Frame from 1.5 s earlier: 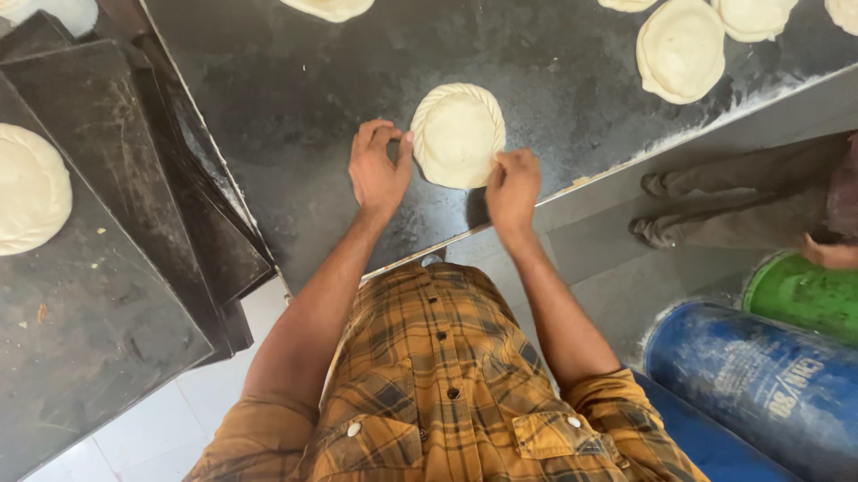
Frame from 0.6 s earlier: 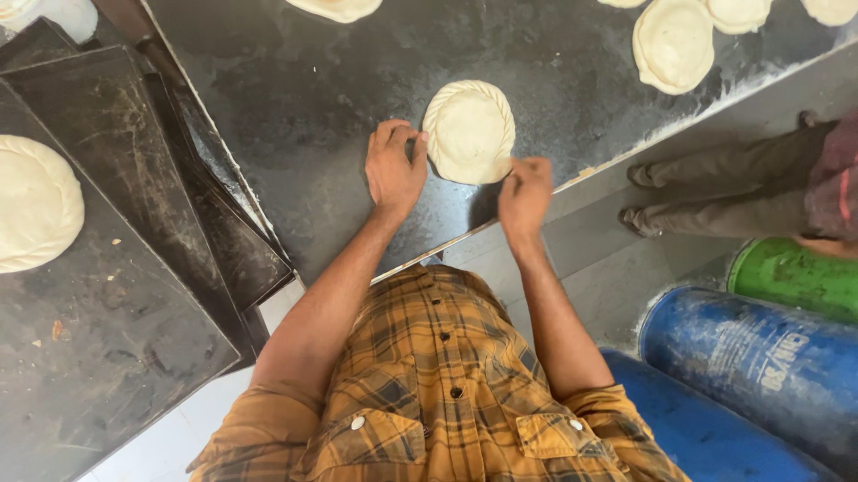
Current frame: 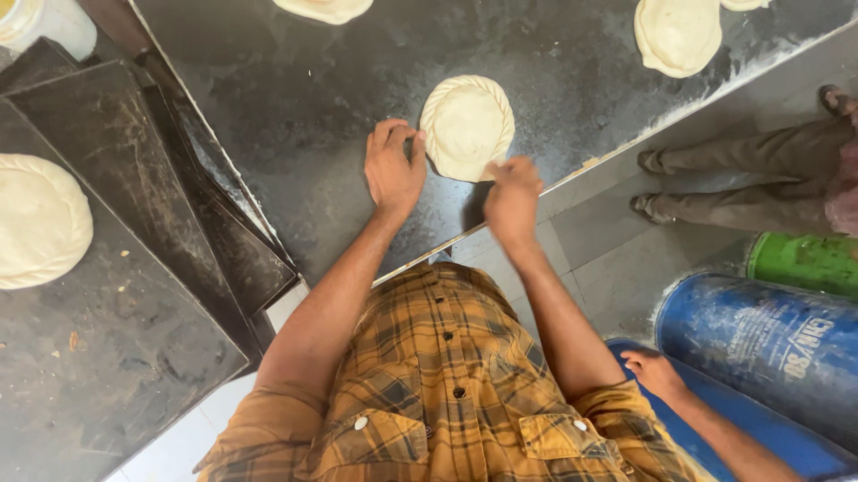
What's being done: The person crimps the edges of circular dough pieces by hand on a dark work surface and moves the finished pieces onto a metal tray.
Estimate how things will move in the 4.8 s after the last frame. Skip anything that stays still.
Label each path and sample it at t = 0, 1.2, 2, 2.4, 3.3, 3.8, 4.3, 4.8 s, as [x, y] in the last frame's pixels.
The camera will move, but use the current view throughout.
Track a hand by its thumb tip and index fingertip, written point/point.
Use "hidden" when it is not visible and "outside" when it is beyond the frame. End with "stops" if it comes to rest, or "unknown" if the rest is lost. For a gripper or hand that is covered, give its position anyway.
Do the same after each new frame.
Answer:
round filled dough pie with braided rim: [466, 127] [471, 133] [471, 117] [470, 117] [459, 116] stops
left hand: [421, 136]/[414, 136] [481, 123]/[478, 76] [415, 147]/[400, 133] [417, 148]/[401, 136] [410, 147]/[397, 138] stops
right hand: [500, 189]/[490, 168] [479, 141]/[509, 126] [515, 100]/[522, 84] [531, 124]/[522, 104] [503, 128]/[509, 123] [498, 131]/[507, 118] [507, 145]/[504, 130] [487, 169]/[482, 145]

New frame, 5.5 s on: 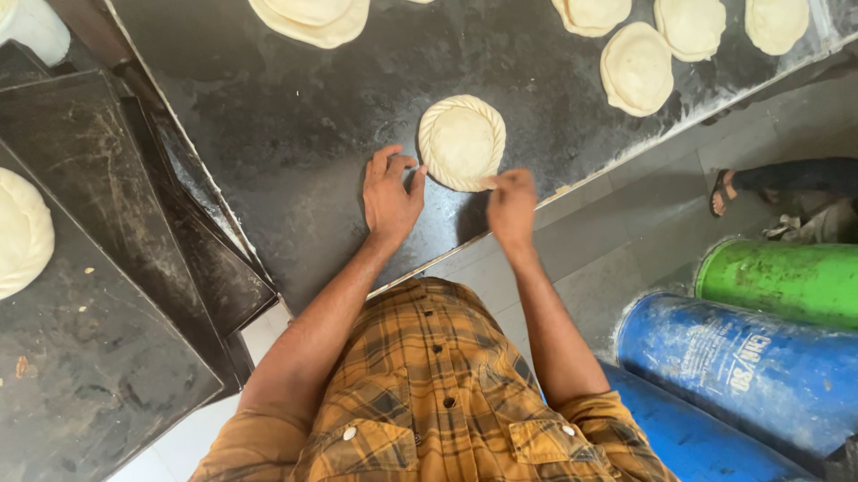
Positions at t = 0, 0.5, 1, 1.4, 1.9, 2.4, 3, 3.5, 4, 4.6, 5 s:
left hand: [422, 171]/[412, 166] [422, 169]/[413, 163] [421, 170]/[412, 164] [422, 169]/[413, 163] [423, 170]/[414, 163] [424, 173]/[414, 160] [470, 211]/[467, 159] [413, 180]/[406, 154] [397, 174]/[400, 160] [400, 173]/[401, 161] [410, 177]/[405, 167]
right hand: [497, 188]/[489, 179] [475, 196]/[476, 193] [492, 197]/[487, 192] [475, 192]/[471, 189] [496, 194]/[487, 185] [498, 167]/[490, 156] [454, 243]/[476, 158] [449, 216]/[472, 130] [419, 194]/[445, 109] [427, 228]/[448, 147] [449, 198]/[484, 128]

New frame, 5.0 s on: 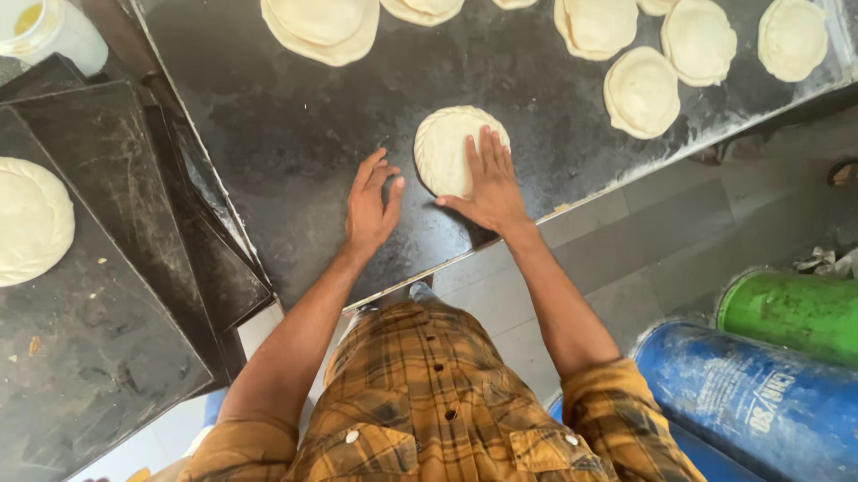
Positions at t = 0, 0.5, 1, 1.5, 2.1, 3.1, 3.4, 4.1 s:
round filled dough pie with braided rim: [461, 153] [470, 146] [472, 141] [474, 152] [434, 146] [195, 242] [192, 248] [89, 253]
left hand: [398, 181]/[394, 171] [412, 172]/[403, 158] [472, 112]/[460, 85] [476, 134]/[481, 78] [437, 140]/[419, 133] [118, 276]/[118, 273] [117, 284]/[88, 305] [105, 197]/[61, 200]
right hand: [437, 202]/[473, 134] [438, 179]/[468, 108] [492, 115]/[503, 80] [496, 131]/[504, 110] [519, 153]/[443, 101] [152, 244]/[136, 225] [161, 280]/[85, 240] [263, 183]/[226, 132]

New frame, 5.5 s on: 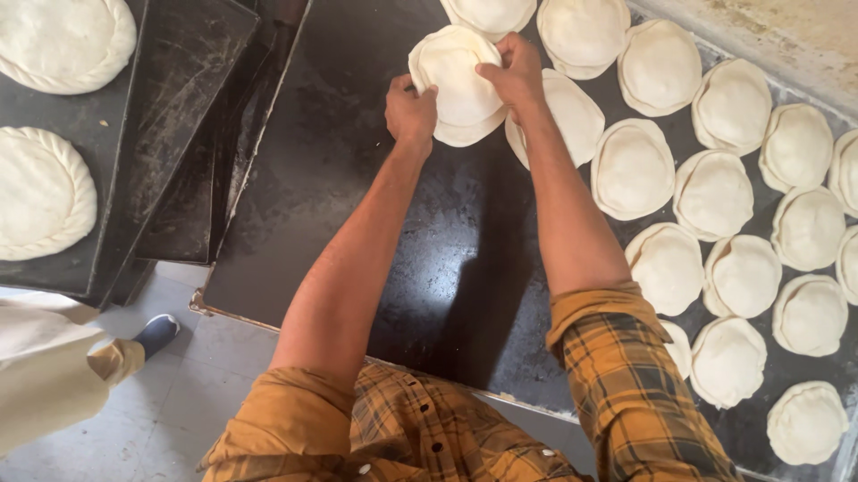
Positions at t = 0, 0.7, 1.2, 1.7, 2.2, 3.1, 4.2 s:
round filled two-layer dough pie: [459, 84] [442, 297] [440, 301] [435, 302] [436, 305] [439, 306] [432, 311]
left hand: [436, 89]/[414, 80] [402, 278]/[393, 247] [450, 267]/[456, 255] [451, 269]/[455, 264] [449, 273]/[452, 270] [454, 272]/[461, 262] [420, 341]/[428, 287]
right hand: [476, 65]/[491, 57] [493, 314]/[509, 314] [483, 290]/[495, 283] [475, 290]/[480, 291] [475, 287]/[479, 282] [476, 301]/[478, 296] [428, 350]/[463, 298]

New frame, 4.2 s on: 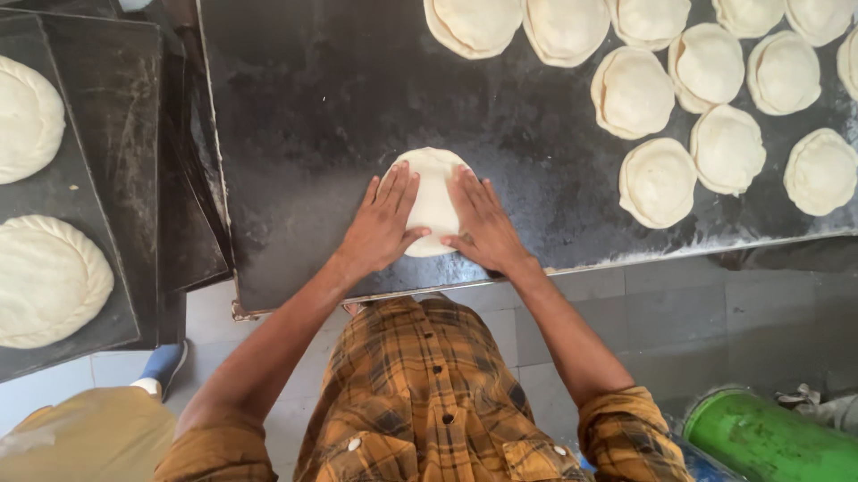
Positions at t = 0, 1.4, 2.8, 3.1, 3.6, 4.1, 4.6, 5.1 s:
round filled two-layer dough pie: [429, 201] [449, 189] [440, 192] [456, 191] [464, 180] stops
left hand: [429, 235]/[417, 180] [431, 270]/[428, 223] [469, 180]/[474, 151] [480, 147]/[487, 152] [481, 120]/[486, 133] [472, 101]/[482, 115] stops
right hand: [441, 241]/[456, 179] [436, 288]/[445, 238] [508, 173]/[519, 147] [496, 182]/[507, 177] [514, 207]/[506, 182] [511, 186]/[511, 178] [502, 191]/[512, 185] [508, 202]/[519, 190]

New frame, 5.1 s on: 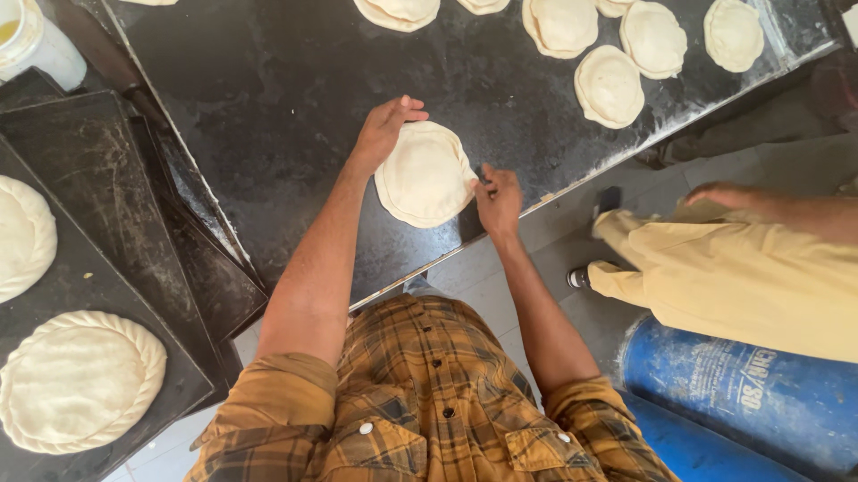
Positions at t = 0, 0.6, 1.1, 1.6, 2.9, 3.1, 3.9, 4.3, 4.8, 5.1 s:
round filled two-layer dough pie: [425, 174] [426, 173] [427, 174] [432, 171] [447, 158] [437, 156] [431, 156] stops
left hand: [406, 99]/[421, 108] [414, 107]/[423, 108] [429, 130]/[426, 111] [434, 127]/[432, 113] [437, 147]/[425, 115] [399, 145]/[378, 128] [378, 143]/[367, 145] [377, 140]/[368, 146] stops
right hand: [476, 185]/[483, 169] [474, 195]/[484, 178] [467, 217]/[464, 198] [460, 224]/[466, 196] [473, 146]/[488, 119] [476, 136]/[473, 130] [474, 152]/[479, 138] [479, 174]/[467, 153] [469, 176]/[466, 159] [474, 171]/[479, 160]

